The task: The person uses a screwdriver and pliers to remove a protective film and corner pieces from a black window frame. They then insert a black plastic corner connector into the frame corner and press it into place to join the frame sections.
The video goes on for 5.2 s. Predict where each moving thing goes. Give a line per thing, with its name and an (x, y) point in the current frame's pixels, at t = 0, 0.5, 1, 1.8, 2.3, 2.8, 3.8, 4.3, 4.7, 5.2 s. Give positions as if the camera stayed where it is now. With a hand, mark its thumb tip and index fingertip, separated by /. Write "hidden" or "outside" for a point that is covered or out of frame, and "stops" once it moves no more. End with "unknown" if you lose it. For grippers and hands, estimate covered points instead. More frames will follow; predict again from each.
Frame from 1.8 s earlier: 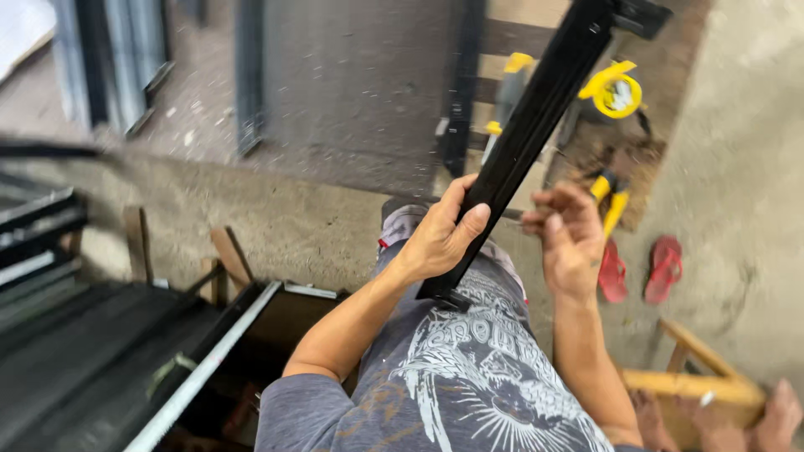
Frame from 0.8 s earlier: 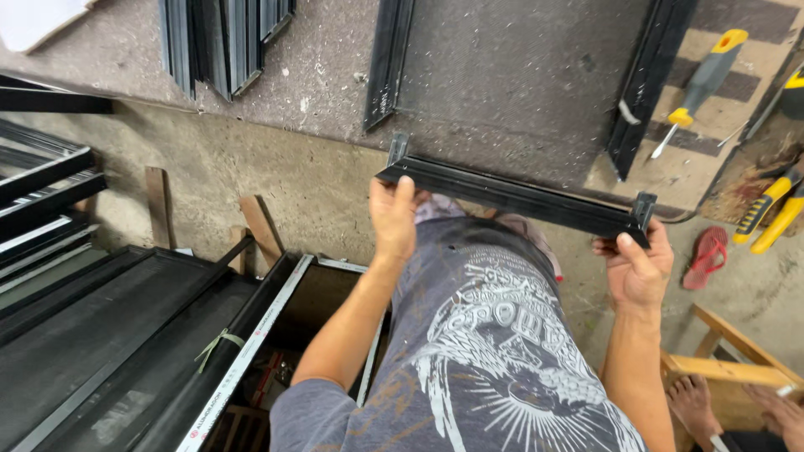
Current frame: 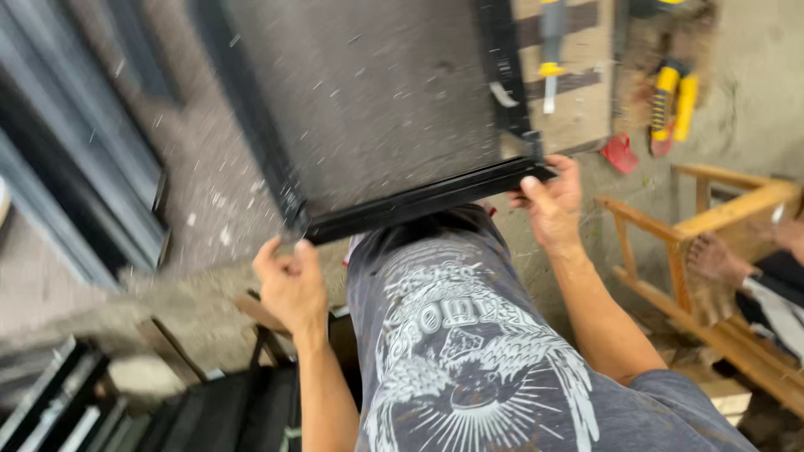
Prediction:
short black frame bar: (425, 203) (449, 197) (468, 198) (473, 199) (484, 189) (487, 189) (519, 191) (505, 197) (528, 197) (524, 198)
black window frame with mesh screen: (371, 82) outside outside outside outside outside outside outside outside outside
left hand: (307, 233)/(286, 233) (526, 79)/(558, 55) (553, 92)/(567, 68) (568, 96)/(568, 83) (570, 95)/(570, 83) (565, 154)/(611, 112) (563, 140)/(577, 131) (570, 136)/(566, 139) (575, 147)/(586, 139) (575, 157)/(596, 144)
right hand: (532, 183)/(552, 160) (532, 185)/(546, 167) (553, 182)/(555, 174) (550, 186)/(553, 180) (563, 164)/(575, 149) (563, 164)/(575, 139) (570, 160)/(584, 131) (564, 161)/(577, 134) (571, 170)/(582, 139) (567, 169)/(568, 136)

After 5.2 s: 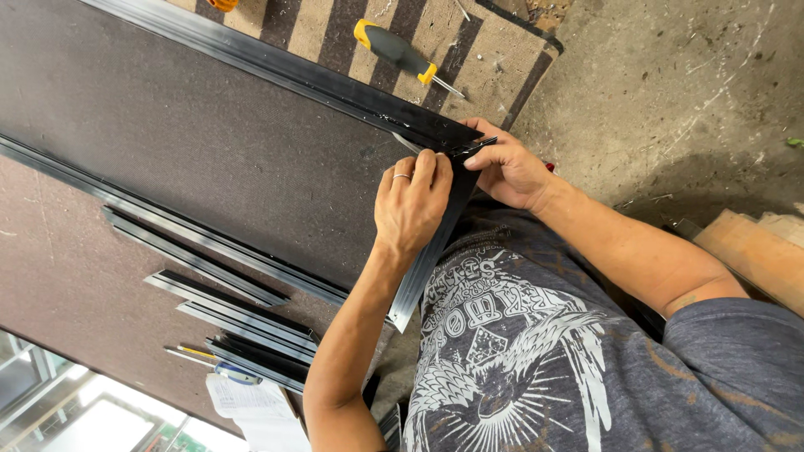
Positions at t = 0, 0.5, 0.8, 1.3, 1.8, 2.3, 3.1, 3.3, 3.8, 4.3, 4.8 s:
short black frame bar: (436, 239) (431, 240) (434, 235) (421, 226) (393, 264) (376, 274) (369, 281) (348, 309) (337, 316) (338, 313) (341, 297)
black window frame with mesh screen: (195, 138) (199, 156) (198, 152) (225, 191) (269, 233) (299, 237) (297, 246) (284, 278) (285, 288) (284, 282) (292, 269)
left hand: (439, 176)/(440, 152) (435, 166)/(434, 159) (432, 165)/(427, 157) (409, 201)/(393, 186) (379, 357)/(351, 370) (376, 343)/(325, 347) (359, 346)/(329, 353) (363, 345)/(320, 350) (360, 350)/(307, 342) (350, 344)/(313, 340) (353, 342)/(310, 343)
right hand: (472, 161)/(454, 129) (471, 182)/(449, 125) (471, 186)/(447, 126) (460, 184)/(435, 138) (428, 199)/(405, 166) (414, 207)/(390, 182) (417, 196)/(393, 168) (379, 278)/(336, 259) (354, 346)/(343, 351) (346, 340)/(339, 346) (355, 337)/(340, 318)

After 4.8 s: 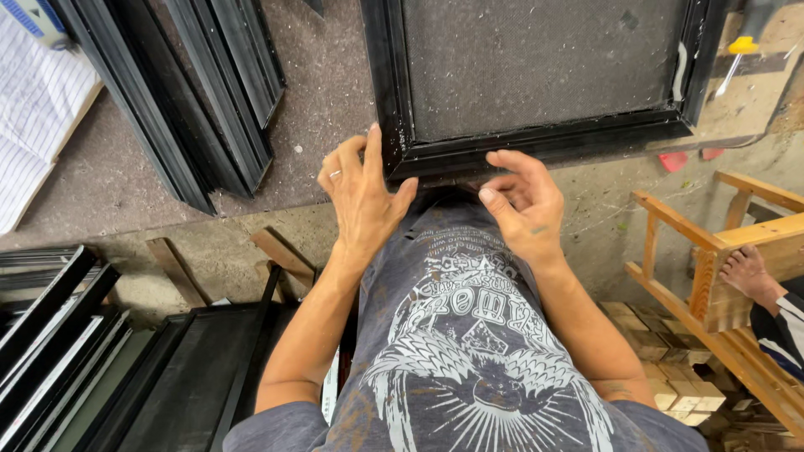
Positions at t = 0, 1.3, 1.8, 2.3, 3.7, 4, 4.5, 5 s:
short black frame bar: (540, 148) (551, 160) (571, 166) (595, 167) (592, 150) (631, 163) (667, 183) (643, 197)
black window frame with mesh screen: (543, 50) (551, 48) (571, 54) (588, 57) outside outside outside outside
left hand: (412, 186)/(370, 129) (413, 129)/(427, 151) (421, 149)/(429, 169) (428, 171)/(448, 176) (425, 166)/(481, 182) (450, 185)/(506, 200) (477, 196)/(535, 208) (437, 176)/(493, 196)
right hand: (486, 196)/(500, 162) (483, 179)/(457, 161) (480, 192)/(467, 171) (502, 197)/(489, 184) (590, 175)/(561, 136) (675, 153)/(645, 126) (787, 160)/(731, 128) outside/(771, 160)

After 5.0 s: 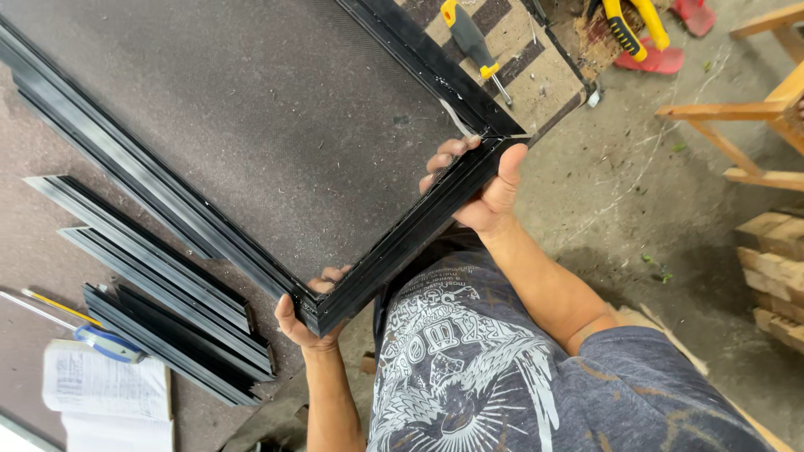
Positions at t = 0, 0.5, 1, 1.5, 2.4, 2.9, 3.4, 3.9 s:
short black frame bar: (417, 230) (405, 230) (413, 194) (419, 193) (433, 186) (418, 193) (396, 212) (400, 204)
black window frame with mesh screen: (258, 113) (286, 149) (348, 147) (360, 139) (372, 128) (364, 140) (346, 156) (334, 134)
left hand: (283, 298)/(325, 289) (275, 286)/(319, 289) (293, 258)/(336, 268) (303, 244)/(339, 248) (311, 243)/(350, 244) (352, 287)/(305, 258) (359, 270)/(317, 249) (357, 271)/(317, 245)
right hand: (526, 155)/(481, 149) (493, 155)/(444, 164) (405, 242)/(378, 217) (398, 231)/(377, 203) (403, 226)/(399, 213) (417, 231)/(425, 243) (362, 263)/(346, 240) (364, 253)/(348, 233)

